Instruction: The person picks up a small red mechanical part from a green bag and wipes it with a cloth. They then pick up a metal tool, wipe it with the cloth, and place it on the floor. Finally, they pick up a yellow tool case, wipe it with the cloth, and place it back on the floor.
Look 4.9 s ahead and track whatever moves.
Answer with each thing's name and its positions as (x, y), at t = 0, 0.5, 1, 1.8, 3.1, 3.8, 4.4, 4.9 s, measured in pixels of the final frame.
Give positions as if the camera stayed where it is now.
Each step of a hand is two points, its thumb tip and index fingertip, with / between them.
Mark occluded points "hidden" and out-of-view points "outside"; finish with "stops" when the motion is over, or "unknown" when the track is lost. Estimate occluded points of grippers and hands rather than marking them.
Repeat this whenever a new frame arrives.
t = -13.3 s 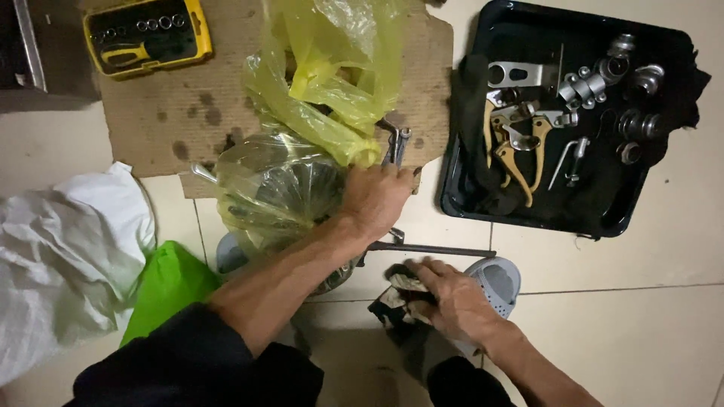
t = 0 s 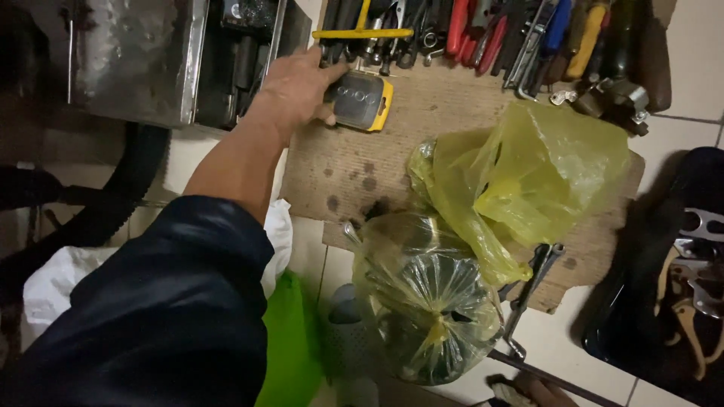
yellow socket tool case with clear lid: (343, 97) (366, 132) (376, 136) (466, 305) (478, 342) (398, 231) (360, 148) (345, 125)
left hand: (328, 121)/(344, 65) (386, 151)/(345, 121) (399, 142)/(369, 127) (445, 276)/(470, 265) (487, 372)/(494, 326) (413, 285)/(393, 202) (354, 181)/(357, 109) (332, 156)/(362, 84)

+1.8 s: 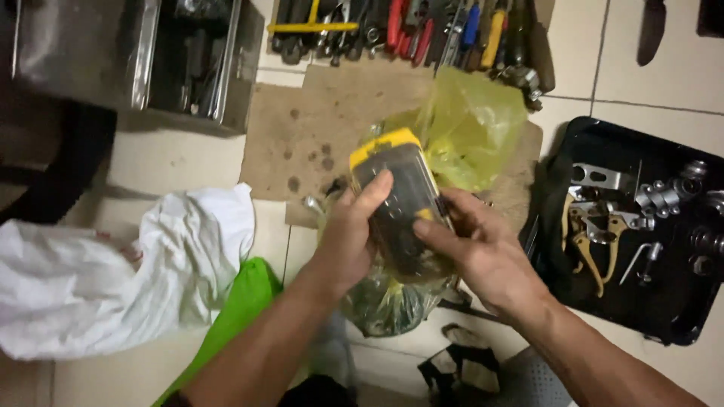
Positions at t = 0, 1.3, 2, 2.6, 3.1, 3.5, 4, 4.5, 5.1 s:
yellow socket tool case with clear lid: (402, 206) (416, 242) (348, 164) (315, 120) (299, 101) (299, 90) stops
left hand: (383, 181)/(403, 177) (418, 246)/(425, 223) (363, 204)/(342, 143) (311, 149)/(309, 86) (290, 130)/(312, 64) (287, 110)/(307, 68) (290, 98)/(275, 88) (294, 93)/(297, 99) (282, 82)/(282, 84)
right hand: (420, 230)/(415, 193) (446, 270)/(456, 235) (429, 320)/(442, 263) (497, 321)/(505, 298) (483, 327)/(486, 312) (479, 327)/(480, 319) stops

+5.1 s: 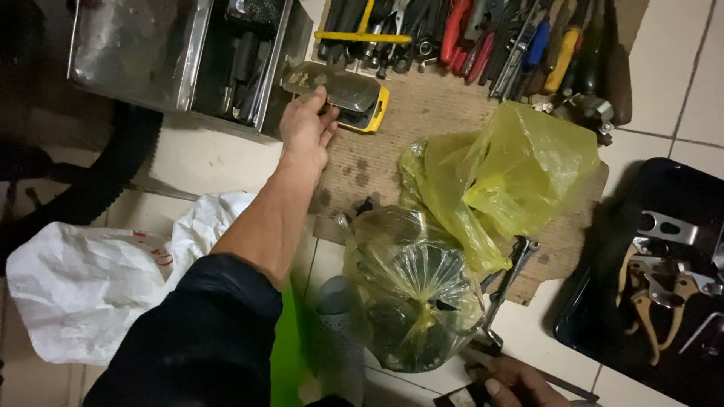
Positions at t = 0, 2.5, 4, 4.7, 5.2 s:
yellow socket tool case with clear lid: (337, 97) (351, 141) (479, 206) (468, 225) (363, 168)
left hand: (319, 92)/(318, 94) (360, 160)/(325, 133) (475, 206)/(444, 198) (477, 234)/(442, 208) (369, 176)/(344, 152)

